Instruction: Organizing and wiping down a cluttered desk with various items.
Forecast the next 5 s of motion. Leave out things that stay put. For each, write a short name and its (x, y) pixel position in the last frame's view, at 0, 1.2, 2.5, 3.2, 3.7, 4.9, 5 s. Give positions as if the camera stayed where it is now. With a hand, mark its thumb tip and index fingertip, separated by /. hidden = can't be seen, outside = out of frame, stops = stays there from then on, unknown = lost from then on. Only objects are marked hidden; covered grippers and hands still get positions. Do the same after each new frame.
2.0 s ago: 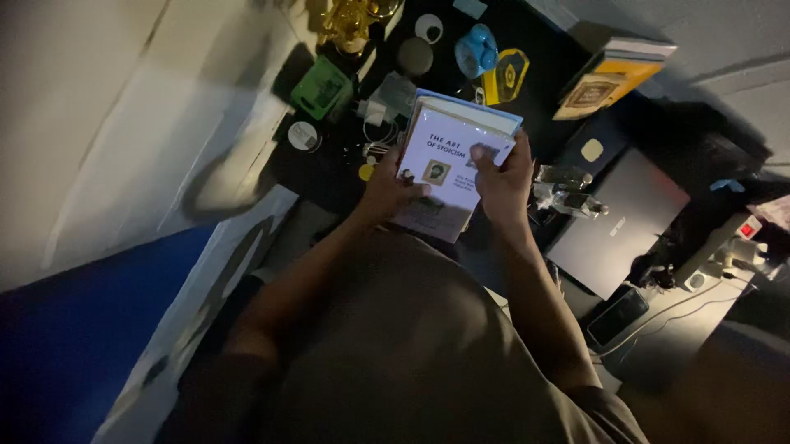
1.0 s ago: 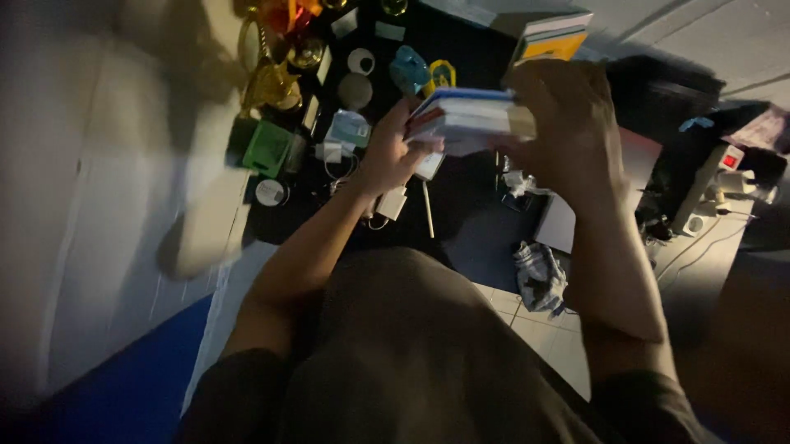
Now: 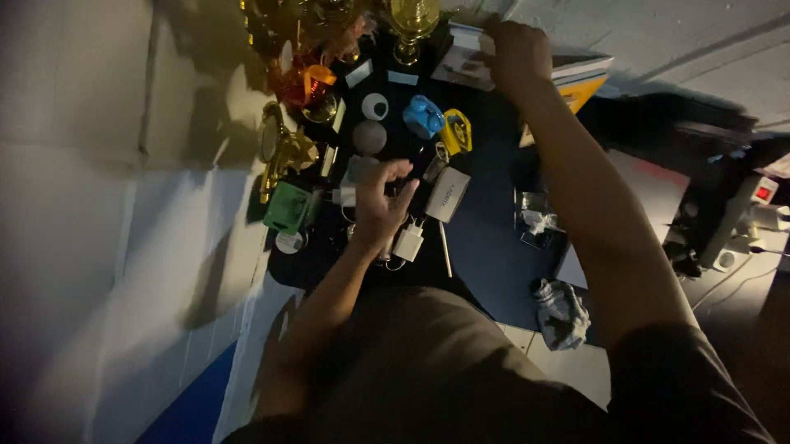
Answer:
book stack with yellow cover: (578, 86) (578, 86) (578, 86) (578, 86) (578, 86) (567, 93) (582, 103)
left hand: (416, 182)/(407, 165) (373, 215)/(368, 205) (375, 214)/(371, 206) (397, 210)/(393, 197) (533, 179)/(533, 143) (556, 106)/(543, 90) (565, 118)/(548, 105)
right hand: (481, 55)/(489, 26) (485, 36)/outside (511, 41)/(512, 51) (542, 78)/(546, 71) (606, 173)/(610, 168) (647, 343)/(654, 336) (645, 338)/(651, 332)

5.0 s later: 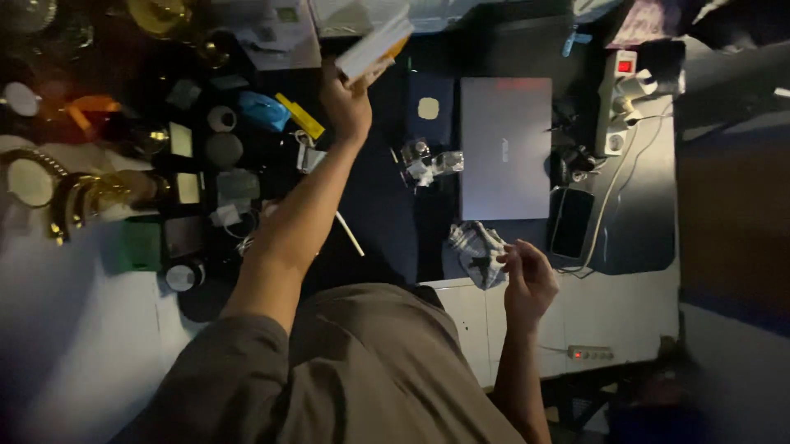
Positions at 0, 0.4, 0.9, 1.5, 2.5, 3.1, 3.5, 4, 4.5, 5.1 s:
book stack with yellow cover: (374, 49) (402, 211) (411, 232) (409, 225) (415, 221) (420, 213) (418, 219) (408, 217) (408, 203) (377, 50)
left hand: (368, 70)/(346, 64) (381, 206)/(377, 196) (397, 229)/(391, 223) (411, 243)/(391, 198) (414, 235)/(403, 211) (416, 224)/(409, 207) (418, 235)/(414, 213) (410, 231)/(411, 211) (399, 223)/(394, 196) (345, 56)/(332, 32)
right hand: (515, 252)/(519, 243) (448, 218)/(435, 187) (419, 234)/(423, 221) (410, 238)/(434, 204) (422, 230)/(433, 208) (413, 241)/(443, 205) (424, 237)/(433, 224) (412, 235)/(426, 214) (405, 228)/(421, 198) (386, 66)/(402, 41)

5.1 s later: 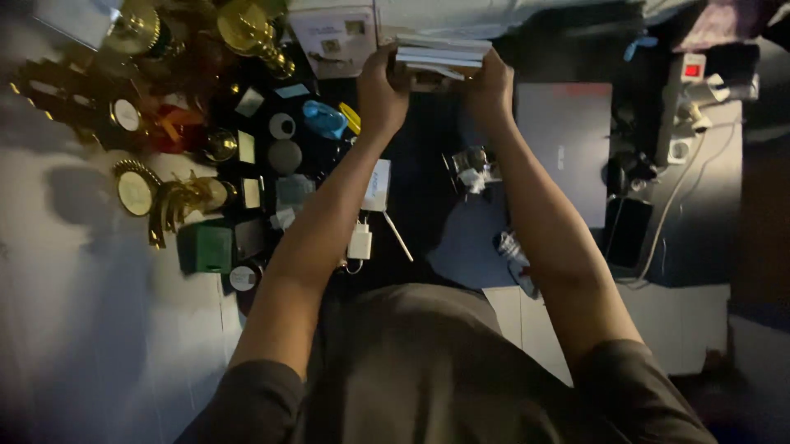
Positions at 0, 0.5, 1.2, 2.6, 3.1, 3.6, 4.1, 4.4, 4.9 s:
book stack with yellow cover: (439, 62) (407, 28) (403, 24) (401, 27) (397, 22) (402, 36) (398, 30) stops
left hand: (409, 67)/(399, 44) (396, 59)/(377, 29) (409, 51)/(371, 14) (407, 56)/(364, 40) (368, 42)/(308, 35) (366, 46)/(312, 35) (391, 61)/(377, 43) (395, 54)/(372, 24) (392, 54)/(372, 36)
right hand: (447, 76)/(464, 52) (418, 35)/(427, 12) (417, 37)/(437, 11) (411, 36)/(422, 29) (402, 47)/(415, 41) (406, 34)/(423, 41) (414, 39)/(403, 43) (413, 41)/(404, 43) (411, 46)/(401, 43)

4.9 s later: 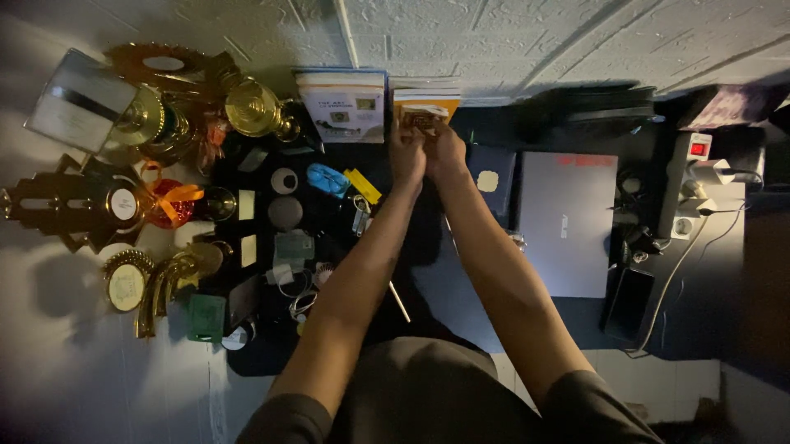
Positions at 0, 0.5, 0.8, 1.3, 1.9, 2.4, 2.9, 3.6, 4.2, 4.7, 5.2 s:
book stack with yellow cover: (426, 106) (426, 103) (422, 112) (422, 108) (422, 109) (426, 102) (431, 87) stops
dark blue book with gold emblem: (489, 180) (489, 180) (489, 180) (480, 184) (479, 188) (457, 158) (418, 134) (423, 125) (424, 134) stops
checkered cloth: (523, 325) (523, 325) (523, 325) (523, 325) (523, 325) (523, 325) (523, 325) (523, 325) (523, 325) (523, 325) (544, 331)
left hand: (419, 130)/(400, 111) (421, 137)/(417, 127) (428, 137)/(417, 134) (425, 122)/(420, 113) (420, 111)/(421, 103) (416, 105)/(417, 105) (407, 147)/(397, 136) (420, 163)/(413, 151) (414, 176)/(412, 164) (442, 247)/(441, 237) (470, 281)/(465, 269)
right hand: (437, 120)/(427, 115) (480, 131)/(491, 122) (478, 180)/(485, 140) (477, 186)/(486, 139) (479, 186)/(487, 148) (457, 160)/(460, 130) (418, 128)/(414, 99) (429, 116)/(416, 90) (474, 165)/(478, 160) (583, 244)/(583, 241) (552, 329)/(559, 312)

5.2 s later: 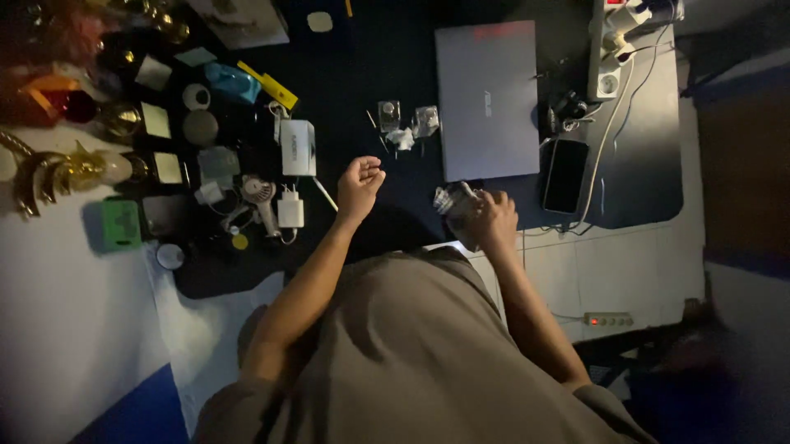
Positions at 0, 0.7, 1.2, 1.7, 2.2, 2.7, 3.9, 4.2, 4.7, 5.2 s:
checkered cloth: (459, 208) (366, 207) (396, 199) (384, 206) (402, 207) (370, 187) (370, 182) (365, 188) (353, 193) (365, 200)
white stylus pen: (326, 195) (326, 195) (326, 195) (326, 202) (335, 208) hidden hidden hidden hidden (304, 154)
left hand: (383, 171)/(377, 160) (341, 182)/(339, 175) (312, 190)/(318, 183) (340, 210)/(329, 216) (337, 217)/(338, 225) (367, 219)/(372, 209) (358, 202)/(353, 199) (346, 176)/(341, 166) (340, 170)/(340, 168) (278, 130)/(282, 136)
right hand: (474, 210)/(478, 192) (389, 225)/(378, 210) (415, 210)/(411, 202) (398, 221)/(394, 209) (417, 225)/(414, 210) (365, 197)/(373, 177) (366, 190)/(363, 183) (367, 193)/(363, 193) (353, 200)/(349, 195) (372, 218)/(376, 193)

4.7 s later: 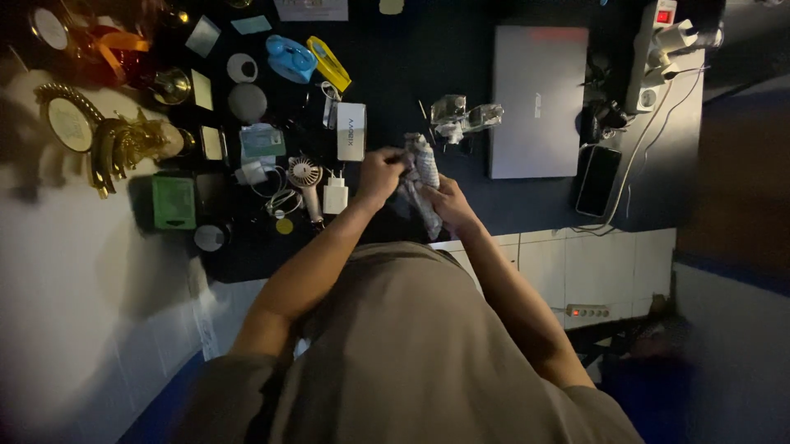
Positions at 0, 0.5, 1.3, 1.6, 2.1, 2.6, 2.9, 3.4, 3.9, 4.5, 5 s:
checkered cloth: (421, 180) (431, 188) (426, 195) (426, 195) (426, 195) (434, 191) (441, 190) (404, 185) (410, 187) (436, 185) (437, 183)
white stylus pen: hidden (378, 137) (410, 160) (434, 169) (418, 167) (391, 156) (381, 162) (385, 143) (391, 148) (398, 157) hidden
left hand: (410, 157)/(406, 154) (361, 110)/(362, 116) (406, 148)/(410, 146) (404, 154)/(403, 149) (411, 163)/(414, 155) (383, 136)/(393, 139) (380, 143)/(387, 143) (386, 133)/(395, 130) (394, 144)/(403, 141) (403, 165)/(394, 160) (397, 120)/(385, 113)
right hand: (420, 187)/(414, 182) (437, 207)/(441, 182) (415, 175)/(418, 168) (434, 172)/(423, 173) (424, 183)/(421, 183) (440, 205)/(443, 180) (448, 201)/(447, 173) (417, 203)/(404, 179) (415, 200)/(411, 175) (446, 199)/(455, 180) (453, 211)/(459, 188)

